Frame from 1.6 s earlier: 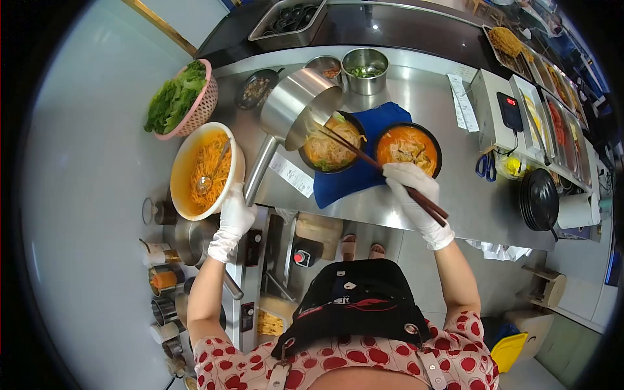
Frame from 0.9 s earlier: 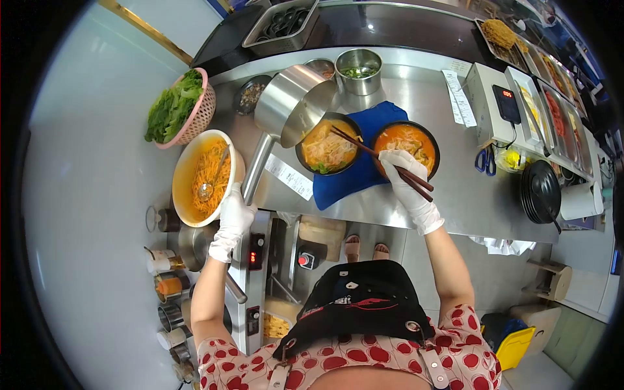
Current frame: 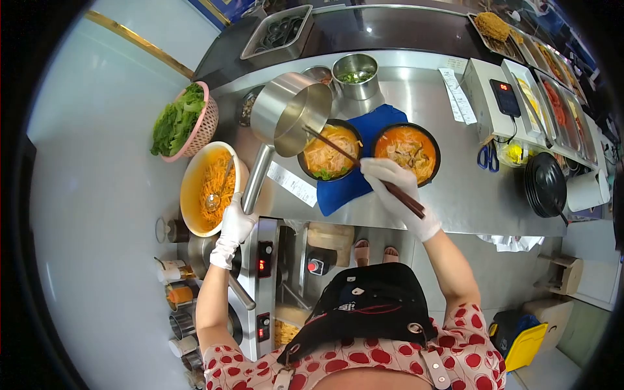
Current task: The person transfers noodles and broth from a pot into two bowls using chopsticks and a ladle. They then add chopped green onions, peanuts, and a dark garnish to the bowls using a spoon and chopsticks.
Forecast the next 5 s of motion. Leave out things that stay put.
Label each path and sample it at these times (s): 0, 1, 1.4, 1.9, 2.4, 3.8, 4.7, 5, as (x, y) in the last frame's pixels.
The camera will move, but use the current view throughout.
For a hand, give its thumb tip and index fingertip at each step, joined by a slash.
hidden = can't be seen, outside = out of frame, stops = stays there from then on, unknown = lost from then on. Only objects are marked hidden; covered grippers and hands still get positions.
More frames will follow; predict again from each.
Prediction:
long-handled steel saucepan: (291, 113) (287, 111) (284, 112) (287, 113) (292, 109) (304, 107) (265, 129) (210, 208)
pair of long brown chopsticks: (363, 168) (353, 137) (340, 152) (364, 150) (353, 150) (386, 179) (401, 185) (374, 175)
left hand: (254, 211)/(246, 196) (261, 216)/(261, 202) (260, 218)/(259, 204) (256, 213)/(253, 201) (255, 206)/(251, 191) (253, 195)/(246, 180) (284, 246)/(273, 234) (269, 311)/(262, 301)
right hand: (370, 179)/(366, 170) (365, 153)/(361, 141) (351, 168)/(343, 159) (369, 159)/(365, 151) (363, 155)/(360, 149) (392, 184)/(390, 182) (400, 182)/(399, 179) (372, 173)/(372, 173)

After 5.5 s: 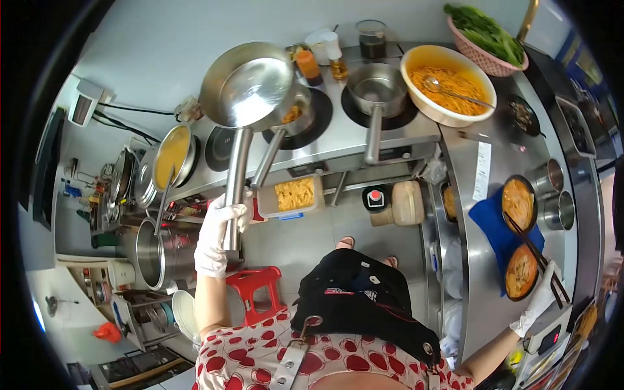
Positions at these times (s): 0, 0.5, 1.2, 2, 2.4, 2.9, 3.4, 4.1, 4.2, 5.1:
long-handled steel saucepan: (249, 88) (222, 139) (229, 137) (246, 132) stops
pair of long brown chopsticks: (539, 257) (544, 250) (559, 247) (568, 264) (563, 280) (558, 253) (441, 170) (508, 186) (518, 190) (518, 167)
black plastic soup ladle: outside outside outside outside outside outside outside outside outside (539, 277)
left hand: (242, 209)/(249, 196) (214, 183)/(221, 184) (220, 177)/(226, 181) (294, 212)/(293, 220) (312, 230)/(309, 238) (351, 226)/(347, 232) (457, 196)/(463, 190) (512, 190)/(505, 202) (518, 203)/(513, 214) (516, 201)/(514, 209)
right hand: (551, 262)/(549, 258) (558, 250)/(558, 257) (563, 243)/(561, 245) (573, 266)/(571, 265) (570, 293)/(567, 289) (563, 294)/(563, 287) (468, 209)/(468, 200) outside outside (543, 294)/(545, 294)

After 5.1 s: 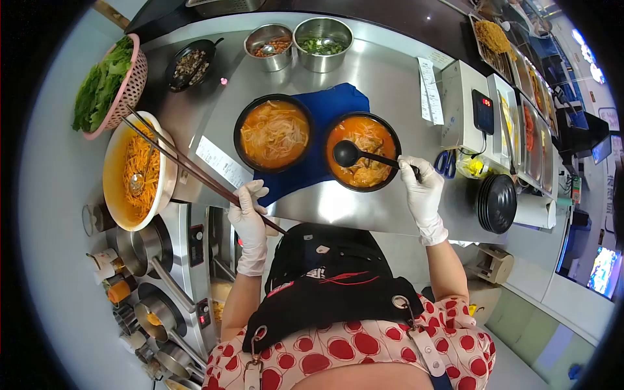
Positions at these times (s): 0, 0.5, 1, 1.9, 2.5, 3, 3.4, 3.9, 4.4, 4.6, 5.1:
pair of long brown chopsticks: (201, 175) (189, 186) (189, 183) (174, 199) (181, 176) (210, 148) (229, 141) (214, 128) (158, 234) (173, 273) (149, 331)
black plastic soup ladle: (372, 157) (364, 155) (369, 157) (272, 134) (268, 143) (391, 142) (397, 156) (397, 166) stops
left hand: (242, 188)/(256, 185) (226, 199)/(238, 196) (226, 197)/(238, 194) (207, 209)/(221, 206) (214, 199)/(226, 196) (250, 179)/(255, 171) (270, 169)/(274, 163) (258, 153)/(258, 143) (177, 250)/(184, 233) (166, 272)/(177, 261) (160, 341)/(162, 331)
right hand: (401, 165)/(402, 161) (394, 162)/(396, 159) (409, 157)/(405, 159) (291, 166)/(288, 153) (289, 189)/(283, 177) (429, 181)/(430, 171) (411, 200)/(413, 188) (418, 197)/(423, 169) (359, 129)/(342, 107) (259, 221)/(222, 192) (159, 326)/(150, 329)

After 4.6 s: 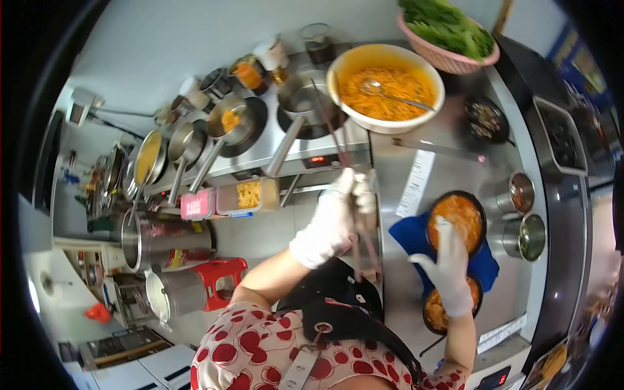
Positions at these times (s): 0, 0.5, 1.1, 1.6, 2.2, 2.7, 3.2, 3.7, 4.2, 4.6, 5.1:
pair of long brown chopsticks: (346, 175) (249, 136) (255, 114) (342, 126) (539, 218) (539, 226) (543, 215) (533, 230) (532, 236) (535, 232) (526, 191)
steel container of chopped green onions: (525, 237) (525, 237) (525, 237) (525, 237) (532, 237) (524, 248) (517, 241) (505, 253) (508, 256) (510, 255) (509, 224)
small thin metal spoon: hidden hidden hidden hidden (531, 243) (533, 260) (508, 253) (497, 275) (461, 305) (503, 265) (494, 241)
left hand: (345, 167)/(361, 180) (230, 144)/(241, 143) (210, 155)/(201, 143) (351, 103)/(346, 113) (530, 232)/(525, 234) (526, 236)/(523, 234) (521, 223)/(518, 220) (510, 232)/(507, 228) (513, 237)/(511, 233) (513, 233)/(511, 227) (503, 199)/(499, 193)
right hand: (414, 256)/(437, 222) (266, 153)/(259, 141) (284, 131)/(276, 125) (415, 222)/(426, 211) (543, 251)/(540, 251) (538, 274)/(537, 272) (527, 269)/(522, 263) (514, 302)/(509, 294) (448, 325)/(462, 318) (496, 283)/(503, 280) (511, 261)/(507, 251)

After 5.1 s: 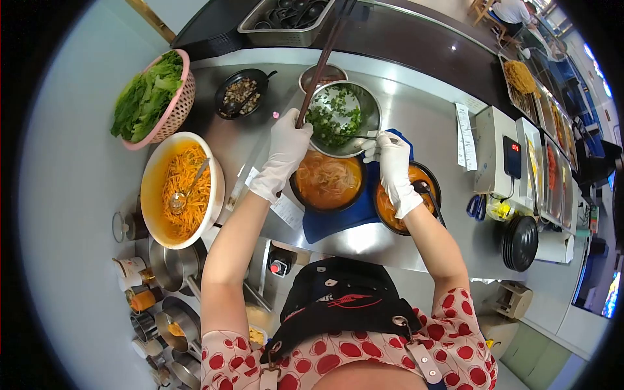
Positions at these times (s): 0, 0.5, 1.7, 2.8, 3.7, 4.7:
pair of long brown chopsticks: (310, 92) (279, 101) (373, 81) (278, 70) (256, 103) (240, 103)
steel container of chopped green onions: (342, 118) (311, 120) (396, 103) (388, 100) stops
small thin metal spoon: (357, 136) (346, 142) (419, 105) (392, 99) stops
small steel container of peanuts: (323, 78) (323, 78) (323, 78) (310, 95) (290, 135) (274, 126)
round-bowled metal spoon: (323, 84) (323, 84) (323, 84) (327, 102) (304, 143) (345, 168)
left hand: (308, 125)/(300, 128) (279, 128)/(277, 130) (377, 100)/(374, 101) (288, 100)/(285, 99) (266, 141)/(264, 139) (253, 134)/(249, 135)
right hand: (381, 132)/(369, 135) (380, 138)/(367, 142) (432, 93)/(452, 87) (343, 109)/(341, 104) (327, 153)/(329, 156) (369, 186)/(363, 175)

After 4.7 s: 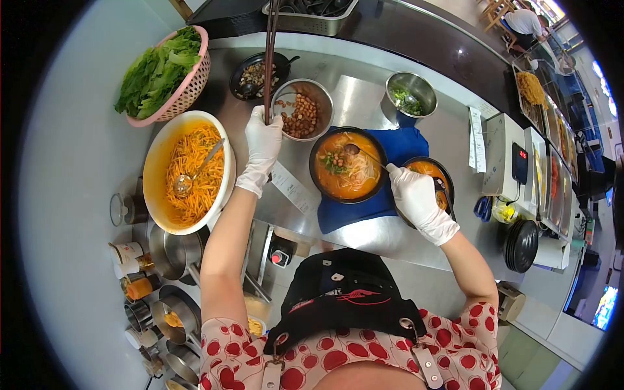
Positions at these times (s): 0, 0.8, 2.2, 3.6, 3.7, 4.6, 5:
pair of long brown chopsticks: (268, 83) (296, 82) (334, 52) (242, 90) (241, 91) stops
small steel container of peanuts: (301, 110) (327, 117) (354, 94) (359, 77) stops
round-bowled metal spoon: (371, 159) (343, 140) (451, 161) (373, 78) stops
black bowl of dark garnish: (257, 76) (257, 76) (257, 76) (259, 78) (259, 77) (270, 82) (270, 82)
black plastic serving spoon: (275, 71) (275, 71) (275, 71) (263, 68) (262, 62) (288, 75) (296, 73)
left hand: (279, 116)/(274, 116) (299, 119)/(296, 116) (334, 90)/(330, 89) (254, 95)/(255, 99) (254, 94)/(254, 97) (263, 99)/(262, 99) (262, 101)/(261, 100)
right hand: (396, 178)/(392, 167) (367, 140)/(362, 142) (471, 198)/(473, 183) (270, 58)/(270, 61) (267, 59)/(267, 56) (303, 67)/(300, 70) (312, 62)/(309, 65)

